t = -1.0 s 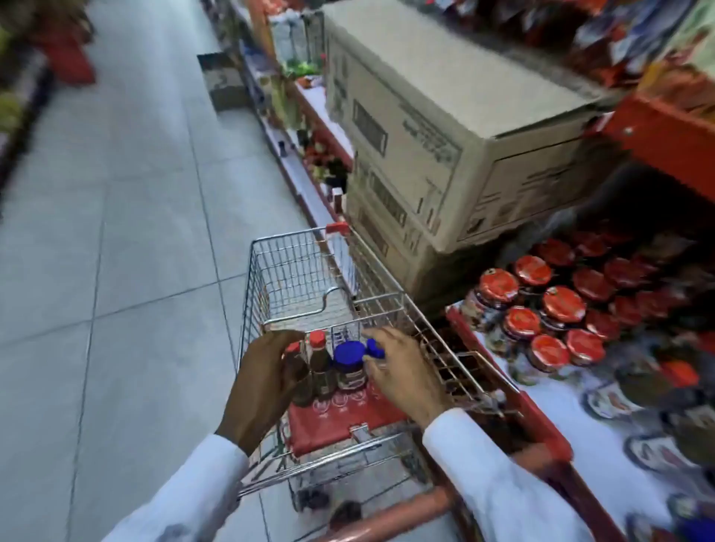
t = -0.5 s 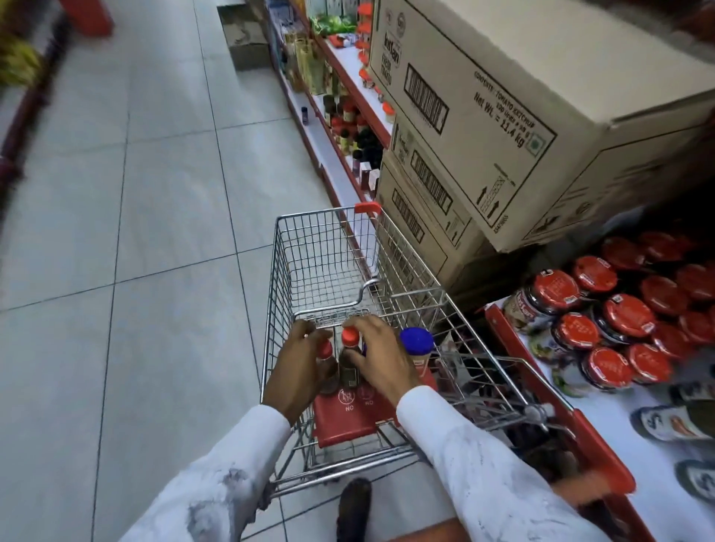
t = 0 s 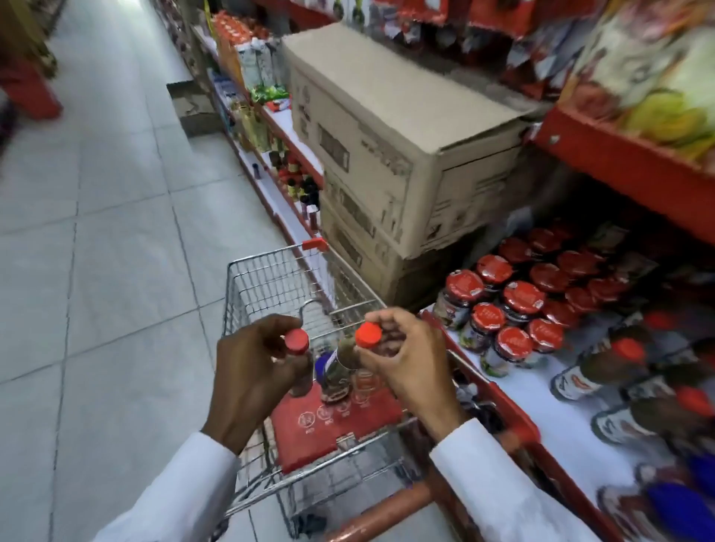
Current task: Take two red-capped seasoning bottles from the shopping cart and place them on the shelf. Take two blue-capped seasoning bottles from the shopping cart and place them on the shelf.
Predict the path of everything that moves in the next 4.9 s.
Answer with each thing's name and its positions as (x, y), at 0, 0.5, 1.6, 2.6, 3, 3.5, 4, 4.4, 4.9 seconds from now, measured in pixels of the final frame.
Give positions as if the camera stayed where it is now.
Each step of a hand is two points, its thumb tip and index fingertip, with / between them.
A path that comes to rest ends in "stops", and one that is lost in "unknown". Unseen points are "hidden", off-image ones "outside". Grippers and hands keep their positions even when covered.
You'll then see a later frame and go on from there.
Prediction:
red-capped seasoning bottle: (298, 363) (551, 373) (583, 391) stops
red-capped seasoning bottle: (349, 360) (690, 430) (650, 459) (650, 459) (650, 459) (650, 459) (650, 459) (650, 459) hidden
blue-capped jar of dark seasoning: (326, 368) (326, 368) (326, 368) (339, 369) (342, 360) (587, 430) outside outside outside
blue-capped jar of light seasoning: (372, 356) (372, 356) (372, 356) (374, 363) (387, 356) (660, 455) outside outside outside
left hand: (304, 366)/(303, 330) (572, 379)/(587, 334) (598, 393)/(603, 350) (355, 376)/(329, 367) (356, 377)/(335, 352) (635, 499)/(594, 412) outside outside outside
right hand: (354, 351)/(366, 323) (695, 417)/outside (684, 449)/outside (363, 376)/(374, 349) (375, 370)/(390, 339) outside outside outside outside

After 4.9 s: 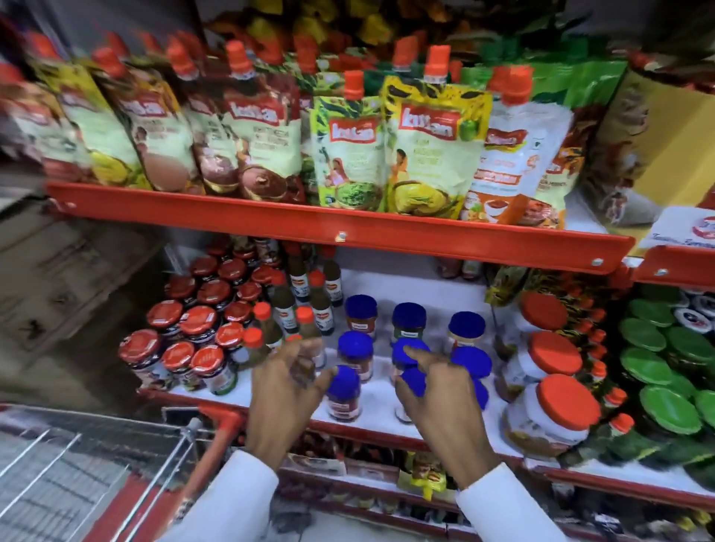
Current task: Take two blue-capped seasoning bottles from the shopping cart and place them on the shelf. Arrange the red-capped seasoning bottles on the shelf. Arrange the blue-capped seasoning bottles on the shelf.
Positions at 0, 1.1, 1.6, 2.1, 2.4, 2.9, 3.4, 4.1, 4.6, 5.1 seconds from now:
red-capped seasoning bottle: (256, 349) (247, 363) (245, 363) (243, 366) (244, 365) (244, 366) (246, 366) stops
blue-capped jar of dark seasoning: (410, 394) (410, 394) (410, 394) (410, 394) (410, 394) (410, 394) (408, 395) (404, 396) (397, 401) (398, 402)
blue-capped jar of light seasoning: (477, 398) (477, 398) (477, 398) (477, 398) (477, 398) (477, 398) (477, 398) (470, 397) (464, 395) (451, 400)
left hand: (330, 371)/(324, 346) (238, 349)/(236, 324) (237, 358)/(240, 331) (236, 360)/(240, 329) (238, 360)/(242, 329) (241, 362)/(245, 333) (258, 351)/(267, 319) (393, 403)/(402, 390) (377, 403)/(392, 382) (383, 385)/(395, 357)
right hand: (398, 378)/(401, 350) (266, 360)/(277, 339) (276, 363)/(273, 342) (277, 368)/(279, 340) (276, 368)/(277, 338) (276, 369)/(279, 336) (342, 394)/(344, 358) (428, 398)/(414, 386) (409, 409)/(407, 379) (443, 405)/(447, 372)

